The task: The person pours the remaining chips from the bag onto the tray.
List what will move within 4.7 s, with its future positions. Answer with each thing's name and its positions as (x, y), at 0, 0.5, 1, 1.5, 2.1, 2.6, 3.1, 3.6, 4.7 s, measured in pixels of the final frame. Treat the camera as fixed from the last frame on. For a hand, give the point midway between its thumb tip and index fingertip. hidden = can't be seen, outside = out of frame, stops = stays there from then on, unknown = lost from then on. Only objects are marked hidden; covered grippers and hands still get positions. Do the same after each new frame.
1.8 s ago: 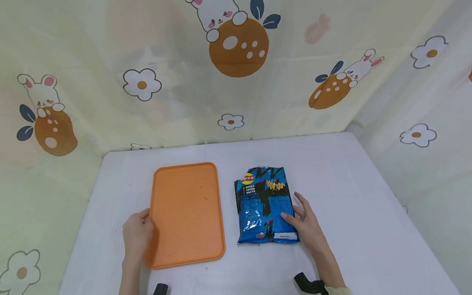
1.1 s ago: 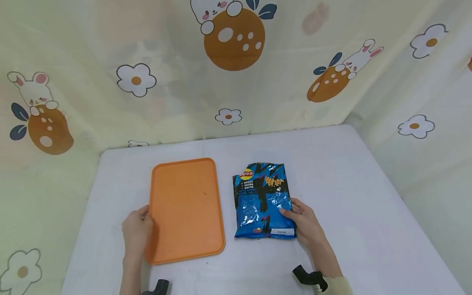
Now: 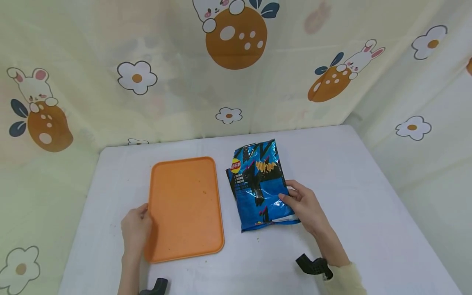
blue chip bag: (260, 186) (248, 181) (236, 176) (232, 176) (219, 180) (215, 186) (211, 184) stops
right hand: (286, 188) (274, 184) (260, 175) (254, 183) (246, 182) (240, 185) (236, 184) (232, 185) (233, 181)

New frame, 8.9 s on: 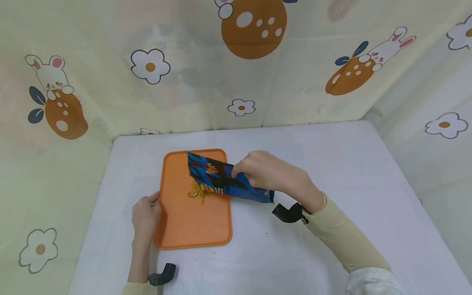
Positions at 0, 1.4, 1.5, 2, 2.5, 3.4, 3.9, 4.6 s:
blue chip bag: (226, 178) (231, 168) (235, 169) (258, 176) (298, 183) (307, 182) (283, 179) (277, 195)
right hand: (248, 173) (261, 173) (262, 173) (280, 179) (315, 185) (317, 180) (287, 191) (256, 196)

